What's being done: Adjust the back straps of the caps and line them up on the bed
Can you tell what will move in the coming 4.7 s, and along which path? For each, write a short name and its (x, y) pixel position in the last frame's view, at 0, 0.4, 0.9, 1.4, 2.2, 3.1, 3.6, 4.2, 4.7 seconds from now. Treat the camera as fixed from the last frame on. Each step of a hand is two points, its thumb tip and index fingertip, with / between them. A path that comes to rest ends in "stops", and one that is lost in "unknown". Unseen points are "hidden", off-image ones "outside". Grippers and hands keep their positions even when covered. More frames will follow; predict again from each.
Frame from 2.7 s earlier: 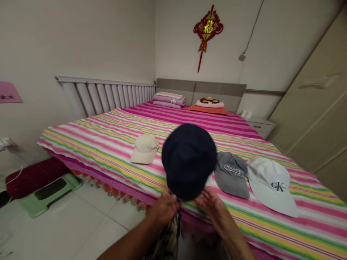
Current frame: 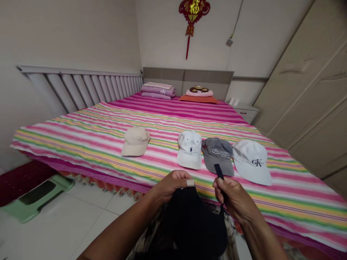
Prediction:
navy baseball cap: (195, 222) (198, 226) (197, 227) (196, 227) (195, 227) (196, 228) stops
left hand: (193, 182)/(191, 183) (195, 184)/(194, 184) (195, 186)/(194, 184) (197, 189)/(197, 186) (197, 189)/(198, 187) (196, 189)/(193, 185) (198, 196)/(194, 187) stops
right hand: (216, 177)/(215, 187) (208, 182)/(212, 192) (204, 185)/(209, 195) (203, 188)/(207, 195) (203, 187)/(206, 193) (201, 185)/(203, 191) stops

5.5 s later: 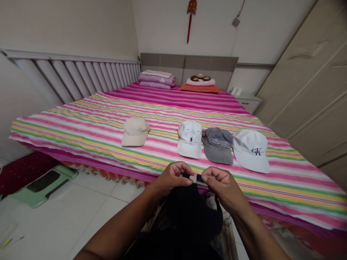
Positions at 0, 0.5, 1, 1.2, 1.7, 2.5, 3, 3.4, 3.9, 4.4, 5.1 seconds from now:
right hand: (201, 174)/(203, 180) (201, 175)/(203, 181) (199, 176)/(201, 182) (199, 176)/(200, 182) (198, 177)/(201, 184) (197, 180)/(198, 185) (197, 180)/(199, 186) (197, 179)/(199, 185) (196, 179)/(200, 184) (197, 176)/(198, 178) (193, 188)/(193, 183)

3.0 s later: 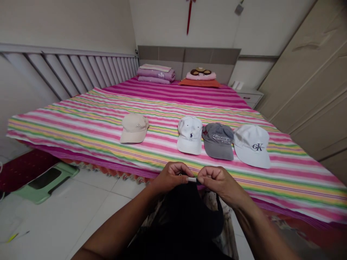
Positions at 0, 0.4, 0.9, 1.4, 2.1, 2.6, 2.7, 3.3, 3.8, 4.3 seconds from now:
left hand: (192, 179)/(191, 175) (191, 178)/(190, 174) (191, 177)/(189, 174) (190, 175)/(189, 174) (189, 177)/(187, 174) (188, 177)/(184, 179) (186, 177)/(183, 178) (190, 178)/(186, 180) stops
right hand: (197, 177)/(199, 183) (196, 176)/(199, 181) (196, 176)/(200, 181) (197, 173)/(198, 175) (193, 184)/(193, 180) (194, 184)/(194, 181) (195, 184)/(195, 182) (196, 179)/(192, 175) (197, 181)/(198, 185) (195, 186)/(193, 183)

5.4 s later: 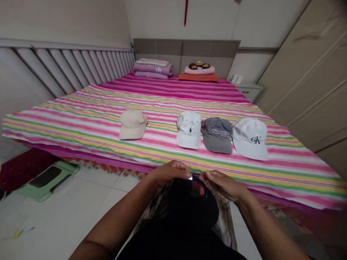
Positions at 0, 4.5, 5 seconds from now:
navy baseball cap: (194, 206) (186, 179) (181, 171)
left hand: (191, 175)/(191, 178) (171, 195)/(176, 178) (166, 190)/(173, 171)

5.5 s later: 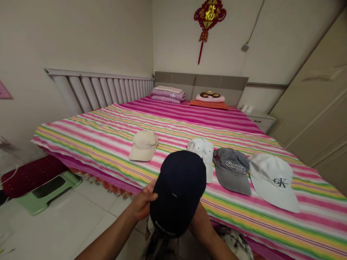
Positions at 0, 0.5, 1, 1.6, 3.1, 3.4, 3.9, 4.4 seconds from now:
navy baseball cap: (179, 191) (175, 145) (175, 151) (172, 152) stops
beige baseball cap: (144, 145) (144, 145) (144, 145) (144, 145) (183, 210) (192, 239) (208, 248) outside
left hand: (159, 196)/(165, 178) (166, 151)/(166, 143) (164, 156)/(165, 148) (161, 158)/(159, 154) unknown
right hand: (186, 207)/(181, 196) (205, 207)/(199, 195) (206, 209)/(199, 196) (205, 209)/(199, 195) (207, 222)/(194, 197) (222, 235)/(211, 210) (249, 258)/(230, 233) outside/(255, 250)

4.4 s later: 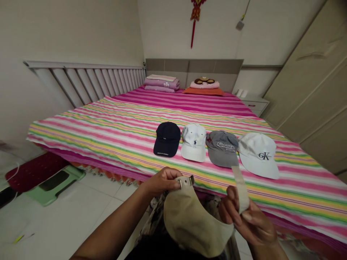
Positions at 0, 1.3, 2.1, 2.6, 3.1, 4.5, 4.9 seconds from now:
left hand: (181, 186)/(183, 184) (196, 186)/(193, 187) (203, 188)/(199, 191) (203, 185)/(198, 189) (201, 192)/(198, 182) (201, 193)/(199, 182) (196, 182)/(194, 186)
right hand: (244, 212)/(231, 201) (210, 187)/(213, 196) (205, 187)/(207, 195) (205, 183)/(206, 191) (206, 181)/(208, 188) (205, 184)/(208, 192) (202, 192)/(200, 177)

